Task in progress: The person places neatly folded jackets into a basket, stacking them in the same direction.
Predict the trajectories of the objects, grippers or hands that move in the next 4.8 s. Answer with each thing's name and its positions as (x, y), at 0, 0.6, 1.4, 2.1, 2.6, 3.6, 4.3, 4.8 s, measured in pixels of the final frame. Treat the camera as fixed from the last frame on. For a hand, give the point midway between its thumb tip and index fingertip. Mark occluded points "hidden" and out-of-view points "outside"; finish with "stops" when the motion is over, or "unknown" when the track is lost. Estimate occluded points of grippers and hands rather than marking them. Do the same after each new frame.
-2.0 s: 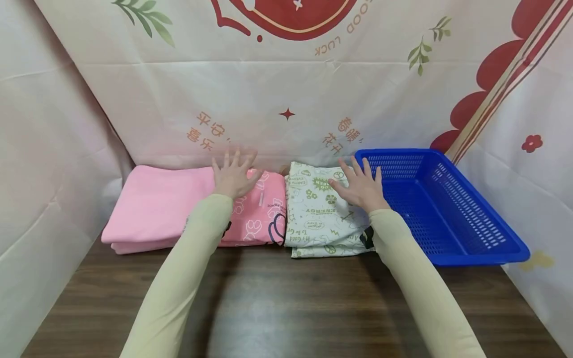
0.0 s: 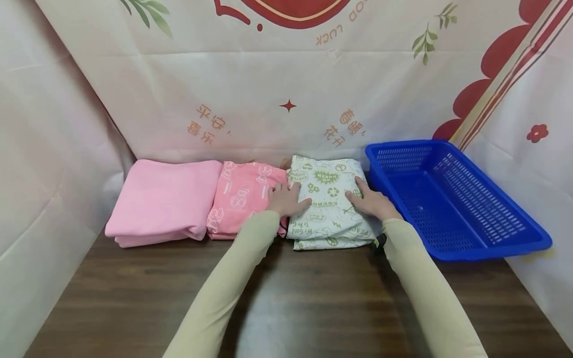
white folded jacket with green print: (329, 201) (329, 202) (329, 202) (331, 200) (333, 200) (333, 186) (338, 177) (356, 170)
left hand: (314, 191) (308, 195) (309, 198) (313, 204) (314, 200) (312, 181) (312, 167) (328, 157)
right hand: (359, 184) (361, 188) (360, 184) (363, 182) (364, 181) (369, 172) (381, 161) (398, 159)

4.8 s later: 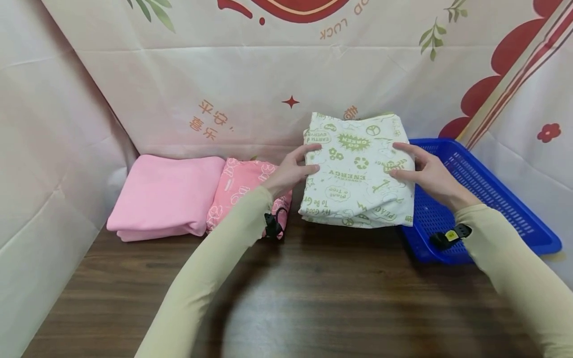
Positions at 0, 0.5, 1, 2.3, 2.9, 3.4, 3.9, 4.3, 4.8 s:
white folded jacket with green print: (358, 169) (388, 160) (428, 163) (454, 185) (448, 190) (442, 195) (438, 197) stops
left hand: (330, 155) (360, 141) (398, 149) (433, 179) (430, 185) (428, 186) (430, 211) (428, 225) (388, 196)
right hand: (402, 158) (431, 150) (463, 144) (485, 162) (473, 175) (462, 178) (467, 175) (446, 173) (418, 166)

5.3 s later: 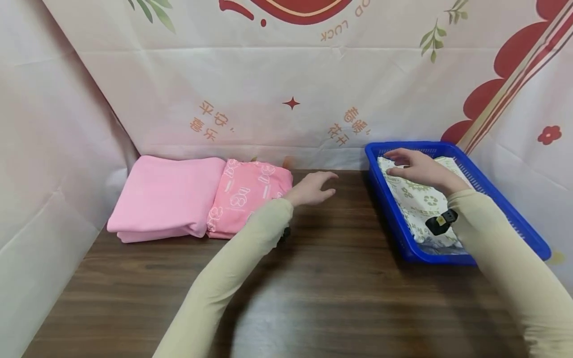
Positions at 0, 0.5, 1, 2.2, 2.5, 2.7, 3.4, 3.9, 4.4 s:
coral pink folded jacket with white print: (250, 198) (250, 198) (250, 198) (252, 200) (255, 201) (259, 202) (271, 204) (277, 208) (280, 203)
left hand: (346, 183) (311, 174) (286, 176) (250, 188) (250, 183) (246, 185) (252, 197) (256, 198) (259, 194)
right hand: (392, 164) (368, 159) (346, 167) (307, 194) (302, 194) (300, 192) (303, 190) (307, 195) (312, 191)

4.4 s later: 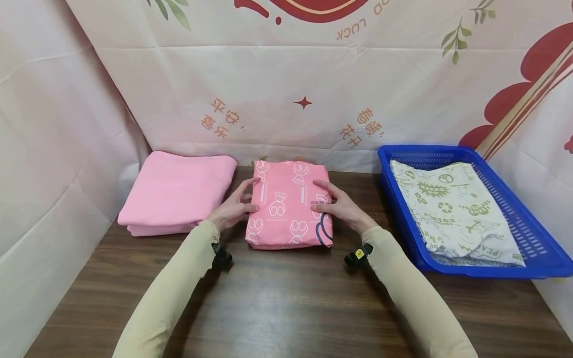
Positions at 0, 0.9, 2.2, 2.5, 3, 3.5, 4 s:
coral pink folded jacket with white print: (289, 204) (301, 189) (324, 179) (329, 182) (342, 182) (361, 175) (383, 172)
left hand: (268, 194) (279, 180) (298, 169) (302, 172) (313, 170) (330, 162) (350, 159)
right hand: (322, 193) (337, 178) (361, 167) (367, 170) (382, 171) (403, 164) (430, 162)

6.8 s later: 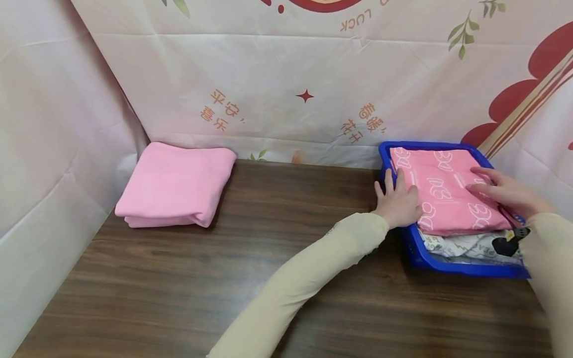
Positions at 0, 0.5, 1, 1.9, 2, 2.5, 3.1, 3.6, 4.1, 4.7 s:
left hand: (428, 200) (429, 202) (421, 195) (368, 188) (364, 188) (344, 186) (323, 184) (306, 183) (274, 177) (204, 164)

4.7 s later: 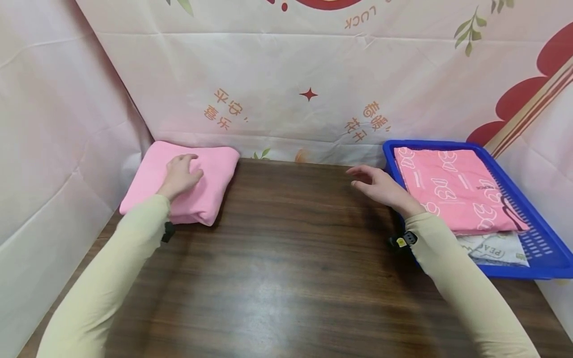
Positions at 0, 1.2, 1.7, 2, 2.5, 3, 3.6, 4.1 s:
plain light pink folded jacket: (180, 182) (184, 188) (195, 194) (196, 194) (196, 195) (197, 196) stops
left hand: (208, 163) (164, 174) (170, 177) (164, 176) (174, 180) (173, 174) (165, 191) (170, 194)
right hand: (359, 178) (355, 180) (340, 189) (313, 201) (262, 192) (241, 190) (246, 186) (246, 184)

